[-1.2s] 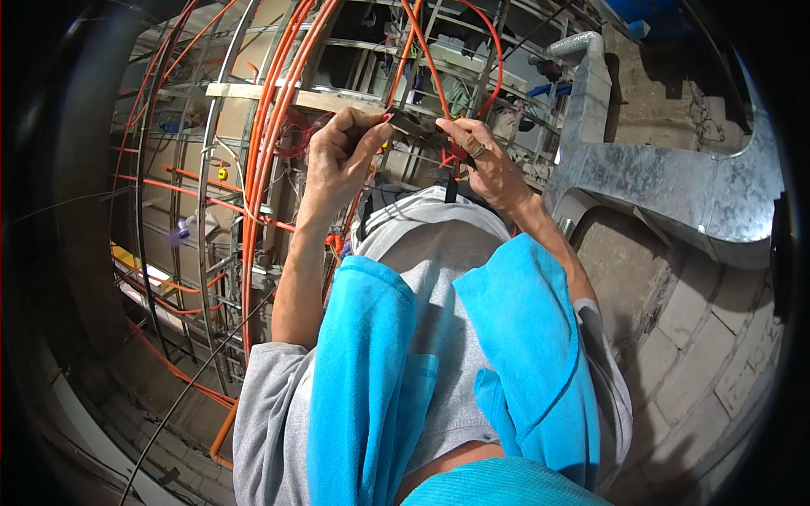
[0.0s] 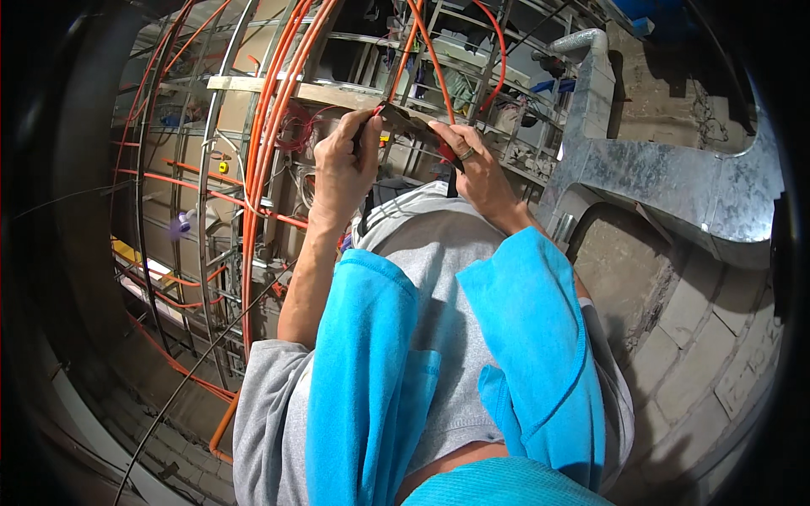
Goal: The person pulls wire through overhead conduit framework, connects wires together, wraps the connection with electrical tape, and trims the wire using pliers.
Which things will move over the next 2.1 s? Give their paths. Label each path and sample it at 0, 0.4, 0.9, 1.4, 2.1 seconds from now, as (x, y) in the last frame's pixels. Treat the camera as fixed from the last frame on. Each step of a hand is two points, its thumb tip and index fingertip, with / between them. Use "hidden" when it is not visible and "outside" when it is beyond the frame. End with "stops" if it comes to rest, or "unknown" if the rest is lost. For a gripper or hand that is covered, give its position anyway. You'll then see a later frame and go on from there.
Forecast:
red and black pliers: (428, 137) (424, 137) (424, 141) (427, 139) (486, 149)
left hand: (380, 124)/(378, 118) (373, 125)/(372, 117) (372, 129)/(371, 123) (366, 134)/(382, 134) (386, 123)/(388, 120)
right hand: (464, 162)/(437, 124) (464, 165)/(433, 127) (458, 163)/(430, 130) (463, 152)/(432, 124) (493, 175)/(495, 145)

